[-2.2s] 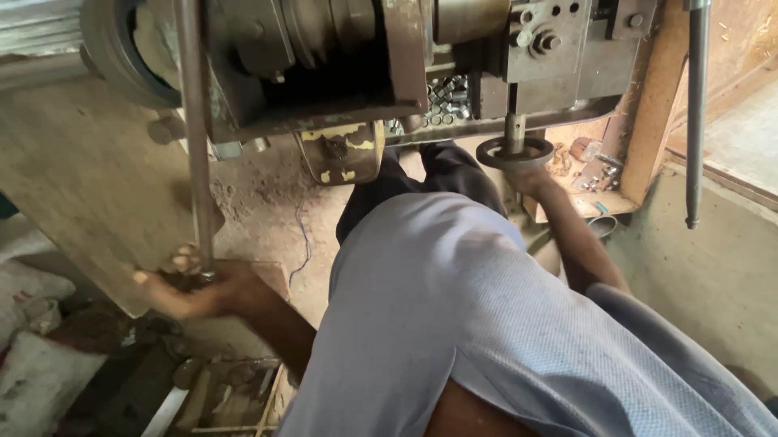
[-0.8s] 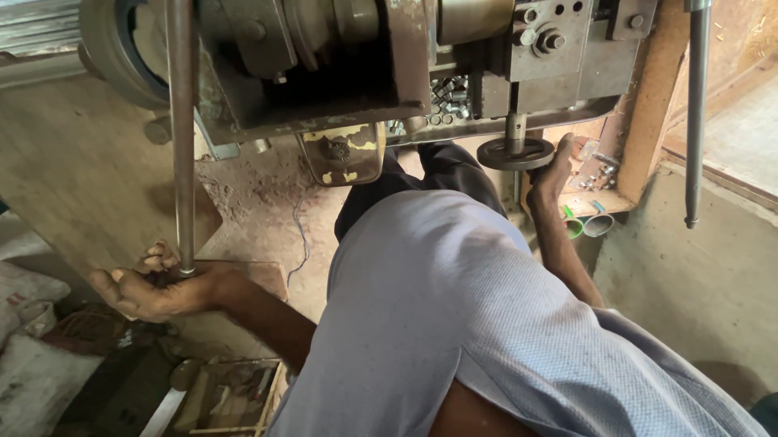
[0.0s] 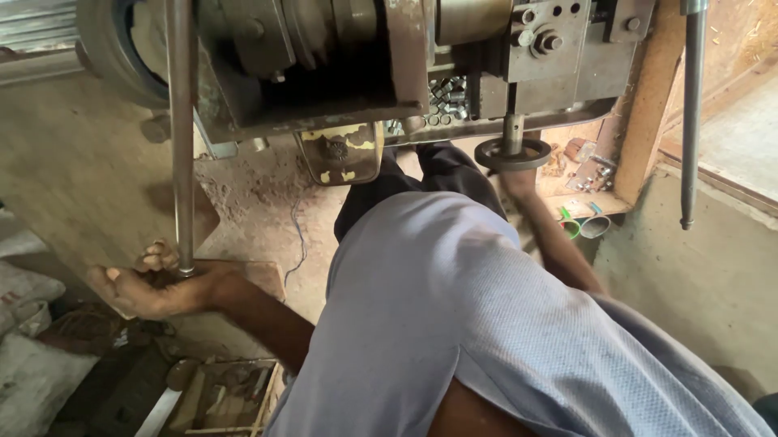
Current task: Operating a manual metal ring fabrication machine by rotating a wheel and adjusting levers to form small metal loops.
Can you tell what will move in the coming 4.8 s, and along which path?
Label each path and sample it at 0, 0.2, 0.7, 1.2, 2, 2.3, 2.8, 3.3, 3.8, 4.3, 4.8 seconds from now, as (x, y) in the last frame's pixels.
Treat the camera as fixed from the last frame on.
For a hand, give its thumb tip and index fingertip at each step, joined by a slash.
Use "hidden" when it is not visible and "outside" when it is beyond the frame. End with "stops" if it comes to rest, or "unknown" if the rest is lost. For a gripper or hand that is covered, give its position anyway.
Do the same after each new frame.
left hand: (144, 269)/(117, 267) (151, 255)/(121, 275) (153, 252)/(115, 277) (152, 260)/(111, 282) (137, 267)/(114, 267) (172, 246)/(122, 277) (163, 255)/(130, 279) (149, 270)/(108, 275) (141, 266)/(124, 261) (134, 273)/(127, 256) (161, 253)/(125, 274)
right hand: (517, 156)/(506, 157) (516, 176)/(505, 176) (500, 168)/(500, 156) (512, 160)/(496, 164) (577, 137)/(531, 147) (527, 154)/(514, 171) (501, 175)/(494, 178) (491, 170)/(491, 169) (546, 150)/(515, 160) (578, 137)/(539, 151) (538, 148)/(514, 157)

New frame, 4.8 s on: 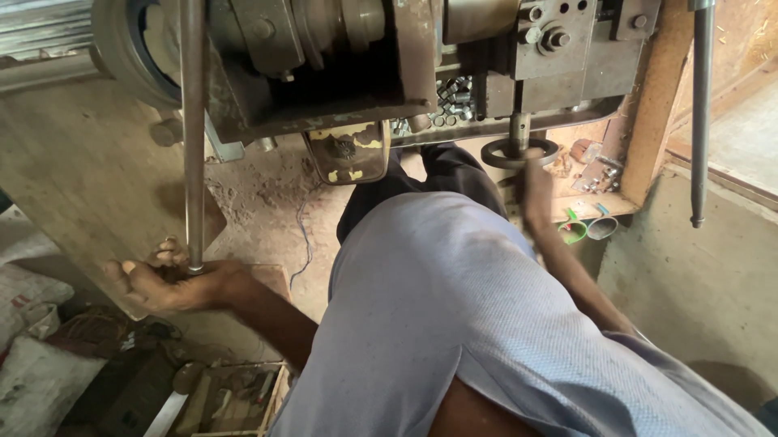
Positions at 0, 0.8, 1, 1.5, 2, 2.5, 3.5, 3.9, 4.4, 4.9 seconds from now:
left hand: (164, 249)/(128, 270) (171, 258)/(140, 275) (155, 247)/(121, 271) (139, 267)/(138, 255) (141, 267)/(154, 256) (150, 266)/(151, 263) (137, 263)/(123, 254) (161, 255)/(130, 263) (165, 256)/(125, 267) (137, 261)/(118, 251)
right hand: (539, 149)/(515, 158) (493, 158)/(491, 157) (508, 171)/(498, 167) (551, 148)/(523, 157) (580, 133)/(534, 145) (514, 151)/(505, 157) (495, 171)/(487, 175) (502, 165)/(493, 174) (584, 136)/(542, 150) (567, 142)/(532, 161)

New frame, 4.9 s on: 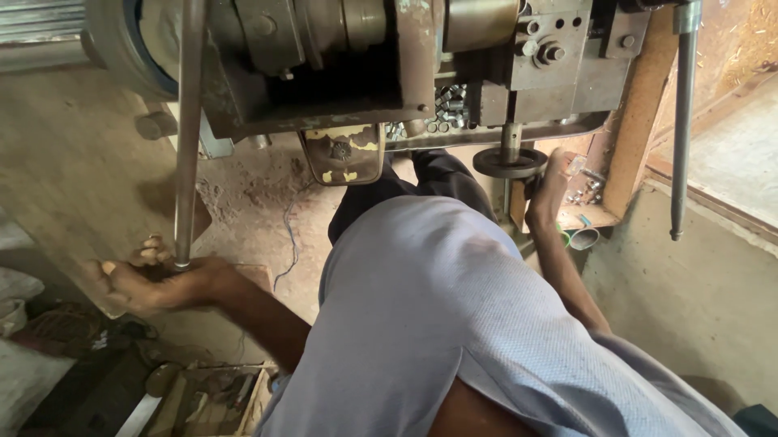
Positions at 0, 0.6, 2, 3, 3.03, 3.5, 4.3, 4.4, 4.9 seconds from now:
left hand: (126, 263)/(105, 252) (147, 245)/(114, 269) (138, 265)/(111, 265) (146, 260)/(120, 265) (151, 258)/(122, 269) (146, 258)/(112, 270) (132, 261)/(133, 253) (143, 258)/(127, 260) (154, 253)/(117, 265)
right hand: (554, 153)/(521, 170) (489, 177)/(479, 186) (568, 147)/(523, 159) (521, 178)/(513, 183) (516, 183)/(505, 185) (487, 174)/(481, 166) (566, 148)/(527, 151) (570, 147)/(529, 151) (569, 146)/(526, 156)

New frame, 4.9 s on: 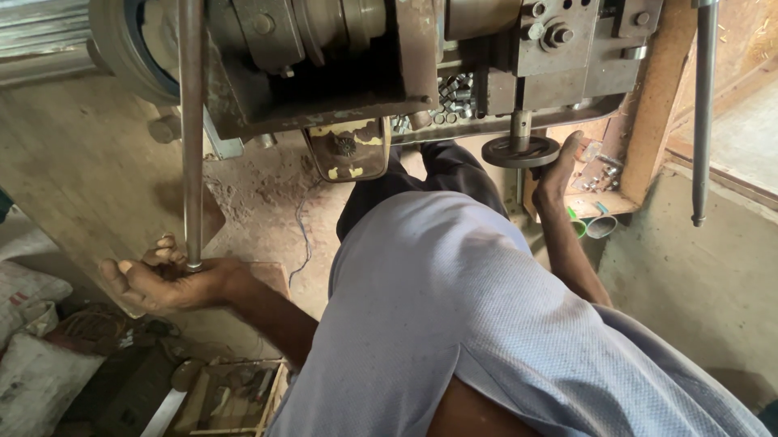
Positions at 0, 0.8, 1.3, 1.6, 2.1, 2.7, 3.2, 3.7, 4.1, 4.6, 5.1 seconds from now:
left hand: (164, 251)/(128, 262) (180, 253)/(146, 276) (140, 265)/(111, 256) (131, 270)/(111, 250) (139, 266)/(119, 257) (161, 250)/(131, 263) (169, 250)/(135, 275) (150, 263)/(119, 268) (131, 277)/(118, 258) (154, 265)/(125, 268) (170, 257)/(132, 271)
right hand: (582, 138)/(537, 150) (485, 164)/(485, 170) (529, 173)/(519, 176) (502, 171)/(493, 175) (582, 139)/(551, 140) (559, 148)/(531, 171) (518, 178)/(504, 182) (497, 176)/(493, 170) (509, 165)/(495, 170) (583, 139)/(548, 148) (566, 145)/(533, 165)

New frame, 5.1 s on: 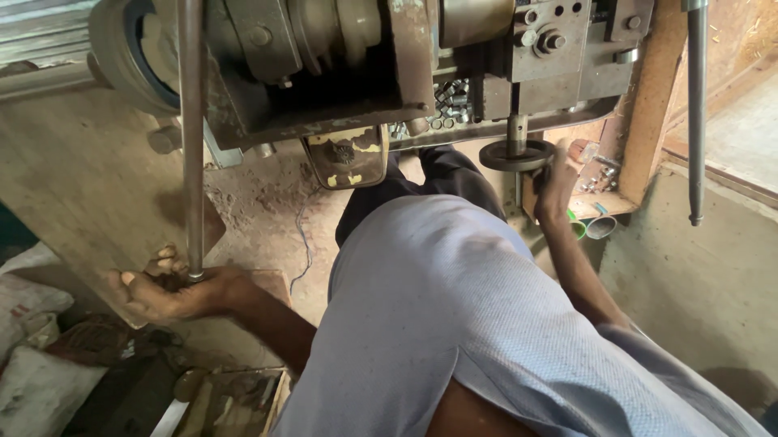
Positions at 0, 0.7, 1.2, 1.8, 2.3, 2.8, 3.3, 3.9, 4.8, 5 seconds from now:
left hand: (167, 262)/(128, 277) (181, 262)/(144, 283) (139, 280)/(115, 272) (148, 273)/(122, 270) (158, 261)/(130, 273) (168, 266)/(133, 278) (169, 259)/(134, 279) (149, 273)/(125, 273) (154, 264)/(126, 277) (146, 273)/(136, 267)
right hand: (562, 144)/(529, 164) (489, 170)/(488, 166) (526, 176)/(516, 179) (581, 144)/(542, 151) (585, 141)/(538, 155) (536, 154)/(513, 176) (500, 173)/(491, 183) (519, 174)/(515, 166) (577, 141)/(531, 150) (577, 139)/(531, 150)

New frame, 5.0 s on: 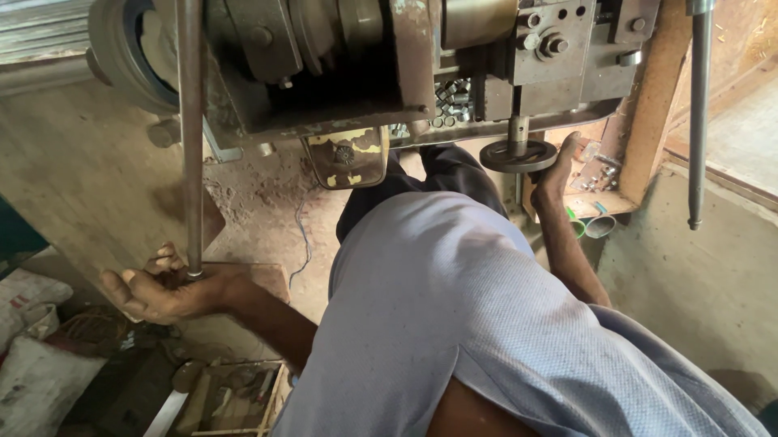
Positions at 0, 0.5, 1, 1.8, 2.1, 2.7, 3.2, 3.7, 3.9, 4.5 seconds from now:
left hand: (142, 271)/(132, 264) (142, 261)/(129, 256) (184, 259)/(145, 287) (144, 264)/(124, 272) (147, 264)/(124, 271) (159, 258)/(128, 275) (168, 256)/(133, 276) (155, 250)/(114, 265) (143, 266)/(119, 260) (148, 268)/(126, 261)
right hand: (578, 138)/(531, 148) (499, 167)/(495, 161) (507, 161)/(494, 154) (546, 152)/(518, 161) (582, 139)/(537, 150) (536, 153)/(515, 171) (501, 182)/(495, 182) (484, 174)/(481, 177) (525, 163)/(517, 152) (582, 146)/(546, 147)

